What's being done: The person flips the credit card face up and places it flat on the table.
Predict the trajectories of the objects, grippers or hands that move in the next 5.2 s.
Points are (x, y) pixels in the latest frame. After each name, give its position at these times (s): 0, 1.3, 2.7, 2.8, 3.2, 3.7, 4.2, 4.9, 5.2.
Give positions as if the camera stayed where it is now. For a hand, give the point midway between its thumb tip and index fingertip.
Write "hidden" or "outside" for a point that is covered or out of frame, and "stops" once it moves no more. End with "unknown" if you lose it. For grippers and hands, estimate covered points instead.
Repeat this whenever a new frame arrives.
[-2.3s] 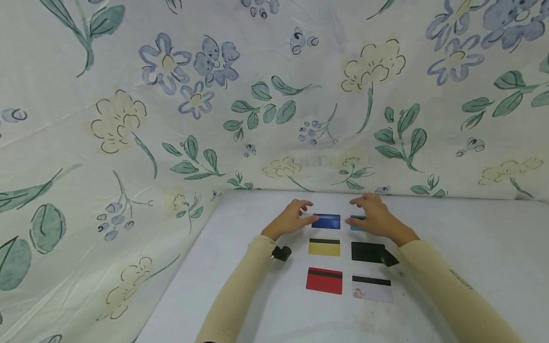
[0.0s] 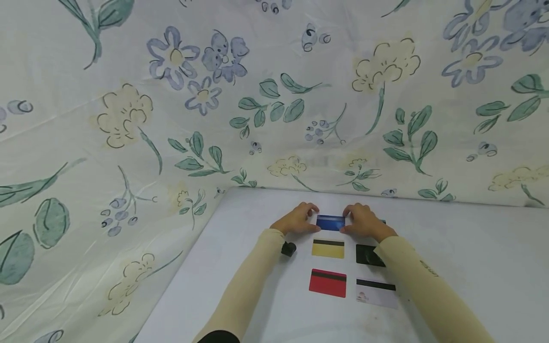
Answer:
left hand: (304, 220) (305, 220) (305, 221) (305, 221) (306, 219) (313, 218) (316, 218) (323, 220) (324, 220)

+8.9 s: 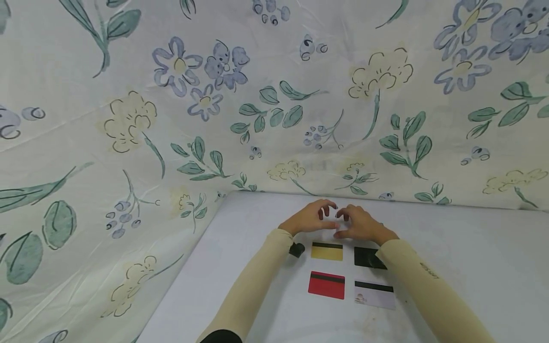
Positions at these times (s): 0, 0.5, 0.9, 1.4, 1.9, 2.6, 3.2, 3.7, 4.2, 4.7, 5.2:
dark blue credit card: (335, 217) (333, 219) (331, 219) (331, 219) (330, 220) (329, 223) (326, 225) stops
left hand: (322, 216) (318, 214) (315, 213) (312, 216) (311, 218) (309, 221) (306, 224) stops

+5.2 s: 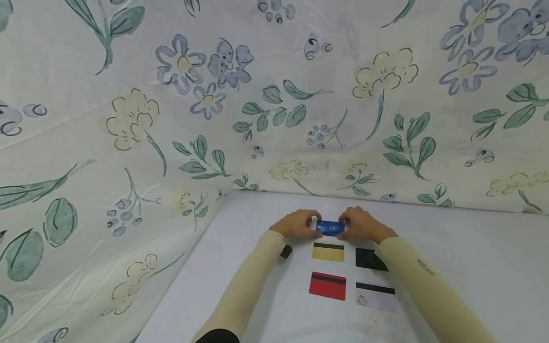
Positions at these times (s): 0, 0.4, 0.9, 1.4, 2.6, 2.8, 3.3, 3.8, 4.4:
left hand: (307, 226) (308, 225) (311, 216) (325, 216) (337, 223) (337, 224) (342, 226) stops
right hand: (323, 229) (325, 224) (339, 215) (353, 214) (367, 229) stops

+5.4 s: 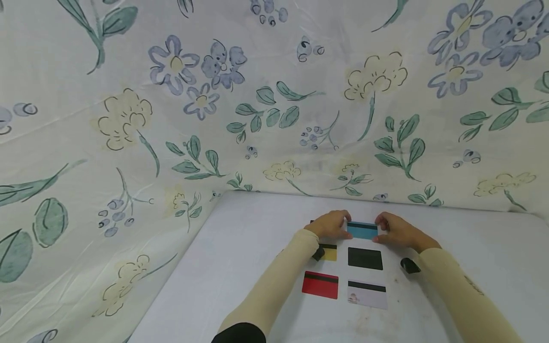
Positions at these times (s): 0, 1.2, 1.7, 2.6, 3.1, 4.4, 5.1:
left hand: (336, 227) (337, 227) (344, 225) (350, 224) (352, 225) (351, 220) (353, 220)

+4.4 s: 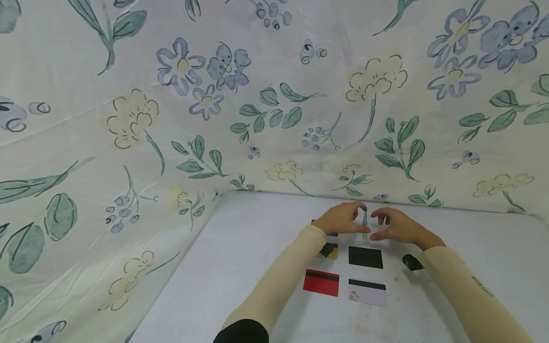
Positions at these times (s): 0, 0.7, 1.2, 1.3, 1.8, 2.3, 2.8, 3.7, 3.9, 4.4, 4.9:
left hand: (352, 219) (354, 220) (354, 219) (354, 219) (349, 217) (345, 217) (343, 218) (338, 222) (338, 223) (337, 225) (336, 227)

